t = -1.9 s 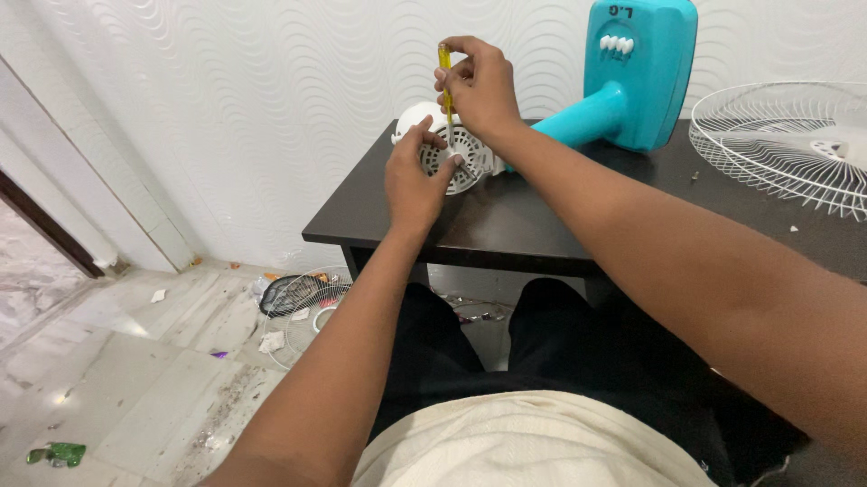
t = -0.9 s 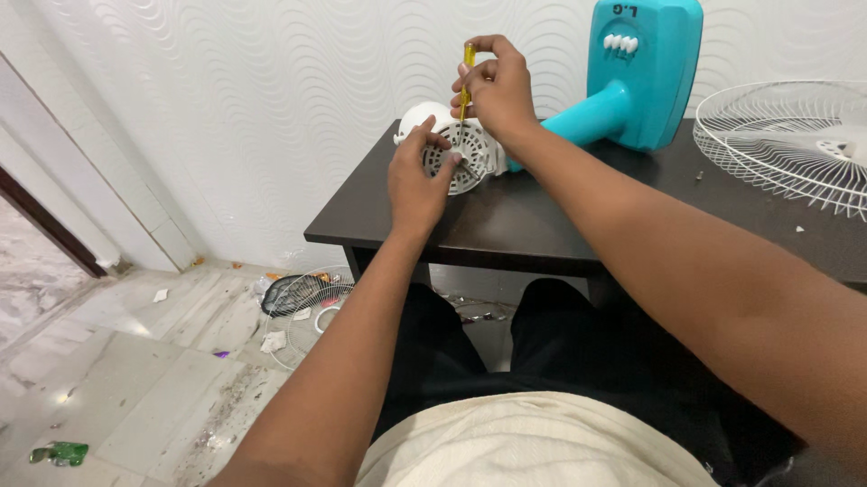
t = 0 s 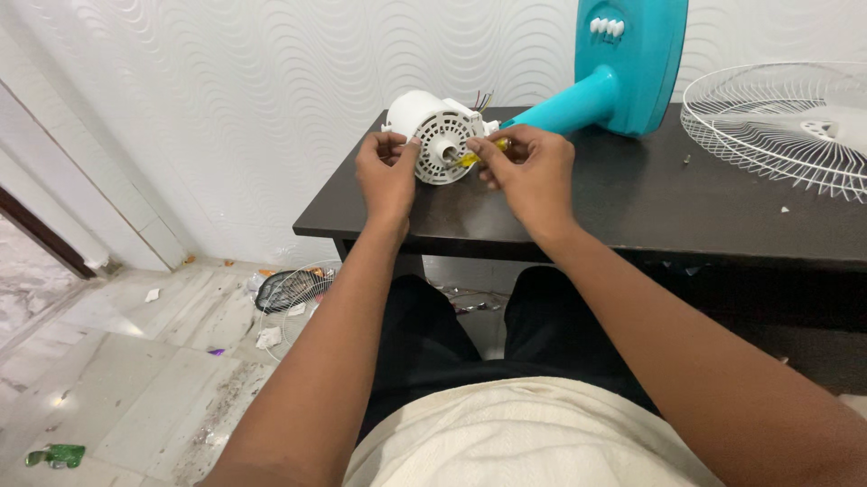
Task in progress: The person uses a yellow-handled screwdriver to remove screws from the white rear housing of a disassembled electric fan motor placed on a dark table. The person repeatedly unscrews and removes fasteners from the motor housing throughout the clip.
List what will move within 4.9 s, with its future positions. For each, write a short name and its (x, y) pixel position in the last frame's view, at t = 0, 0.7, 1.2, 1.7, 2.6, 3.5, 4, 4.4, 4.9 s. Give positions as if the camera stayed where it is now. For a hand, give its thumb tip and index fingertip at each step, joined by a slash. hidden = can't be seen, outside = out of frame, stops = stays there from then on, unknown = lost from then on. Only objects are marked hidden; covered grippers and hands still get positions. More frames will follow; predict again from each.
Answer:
yellow-handled screwdriver: (480, 154) (469, 166) (455, 172) (455, 171) (454, 168) (458, 165) (460, 163) (472, 174) (477, 172)
left hand: (417, 142)/(405, 144) (419, 140)/(410, 144) (418, 139)/(410, 142) (430, 141)/(418, 148) stops
right hand: (475, 144)/(481, 146) (463, 161)/(474, 158) (454, 189)/(460, 181) (454, 163)/(469, 179) (445, 176)/(468, 180) (448, 168)/(463, 167) (462, 167)/(461, 158) (459, 177)/(468, 168) (461, 171)/(471, 168)

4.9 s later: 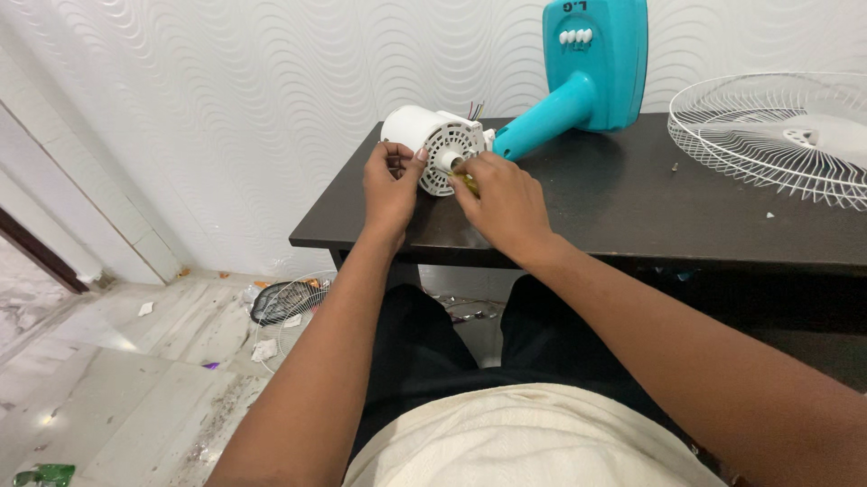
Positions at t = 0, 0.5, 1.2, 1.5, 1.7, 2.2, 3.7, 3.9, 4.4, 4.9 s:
yellow-handled screwdriver: (467, 181) (461, 178) (451, 174) (452, 173) (453, 172) (456, 169) hidden (458, 169) stops

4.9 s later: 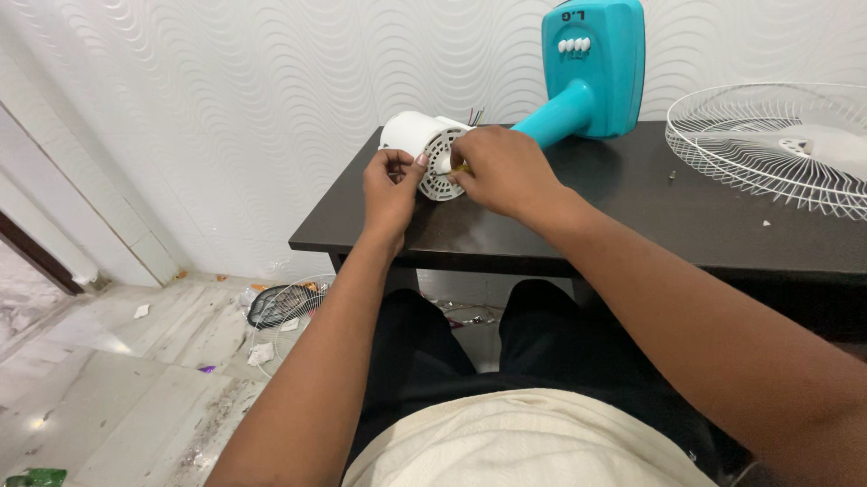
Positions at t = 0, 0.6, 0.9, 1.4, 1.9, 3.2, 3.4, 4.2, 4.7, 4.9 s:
yellow-handled screwdriver: (461, 168) (465, 172) (465, 171) (461, 170) (457, 169) (457, 151) (463, 162) (477, 189) (470, 192) (468, 188)
left hand: (426, 157)/(416, 162) (425, 146)/(364, 115) (426, 152)/(377, 123) stops
right hand: (452, 180)/(464, 171) (450, 177)/(463, 171) (449, 175)/(461, 173) (446, 178)/(463, 185) (450, 179)/(457, 168) (456, 153)/(458, 140) (474, 166)/(470, 155) (466, 177)/(467, 176) (452, 186)/(467, 190) (456, 190)/(462, 176)

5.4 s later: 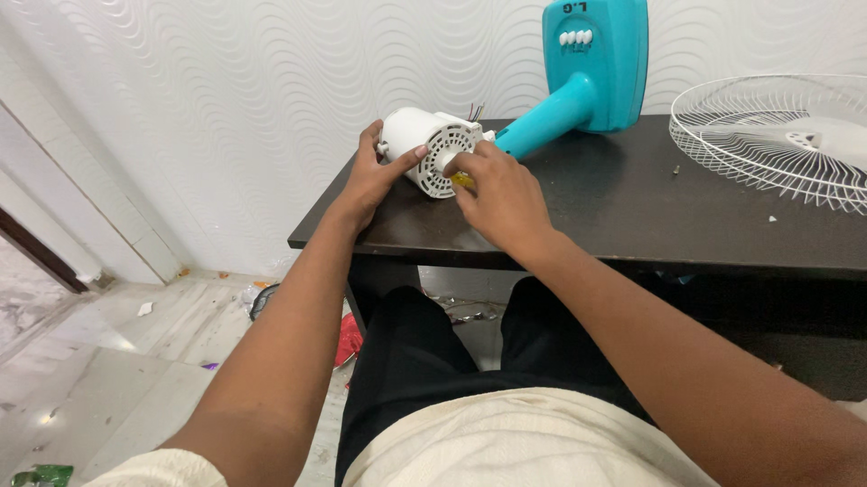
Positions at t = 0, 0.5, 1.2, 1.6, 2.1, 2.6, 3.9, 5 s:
yellow-handled screwdriver: (462, 179) (470, 149) (464, 132) (456, 121) (452, 116) (450, 110) (456, 113) (434, 166)
right hand: (456, 189)/(453, 177) (454, 161)/(462, 146) (452, 144)/(461, 132) (447, 131)/(453, 123) (445, 122)/(447, 116) (444, 119)/(448, 116) (447, 116)/(460, 120) (443, 181)/(444, 161)

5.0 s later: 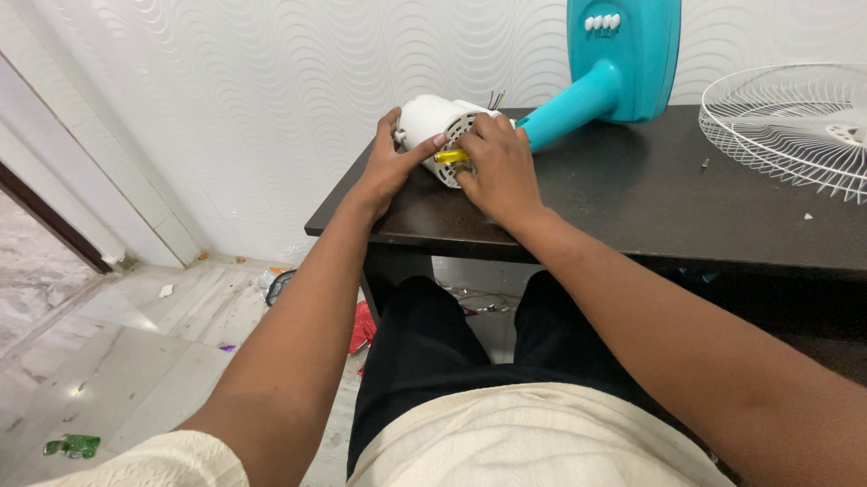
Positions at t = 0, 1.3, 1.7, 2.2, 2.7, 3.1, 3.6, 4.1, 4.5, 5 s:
yellow-handled screwdriver: (452, 157) (465, 162) (462, 171) (464, 168) (466, 174) (466, 174) (466, 174) (463, 174) (518, 147) (494, 169)
right hand: (462, 173)/(463, 151) (462, 174)/(463, 160) (460, 172)/(462, 160) (465, 171)/(461, 158) (471, 169)/(459, 158) (468, 163)/(464, 156) (463, 161)/(464, 156) (463, 167)/(468, 158) (518, 116)/(523, 123) (488, 172)/(489, 150)

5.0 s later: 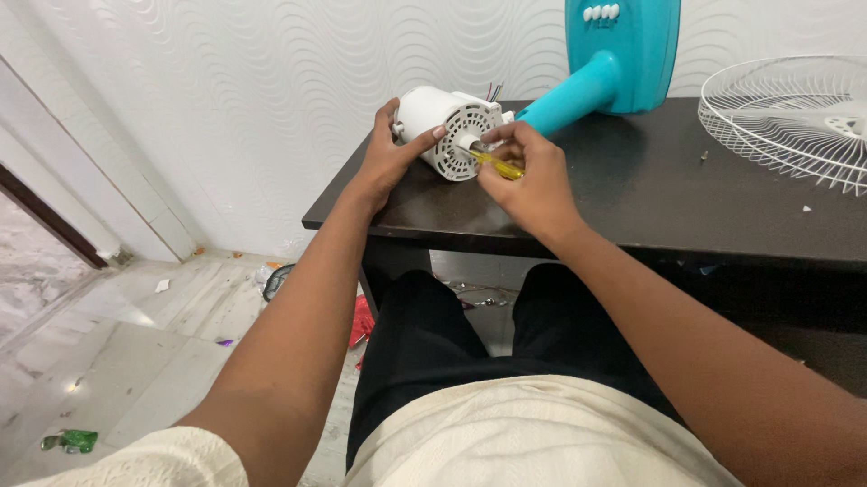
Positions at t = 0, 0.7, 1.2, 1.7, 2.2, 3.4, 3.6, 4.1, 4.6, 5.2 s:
yellow-handled screwdriver: (493, 162) (488, 164) (487, 165) (482, 164) (480, 161) (499, 113) (493, 111) (487, 112) (484, 102) (473, 93)
right hand: (487, 165)/(488, 144) (479, 167)/(480, 152) (477, 167)/(479, 154) (472, 173)/(472, 153) (472, 170)/(468, 154) (480, 119)/(488, 113) (472, 117)/(486, 110) (472, 120)/(485, 114) (467, 108)/(483, 110) (457, 98)/(463, 102)

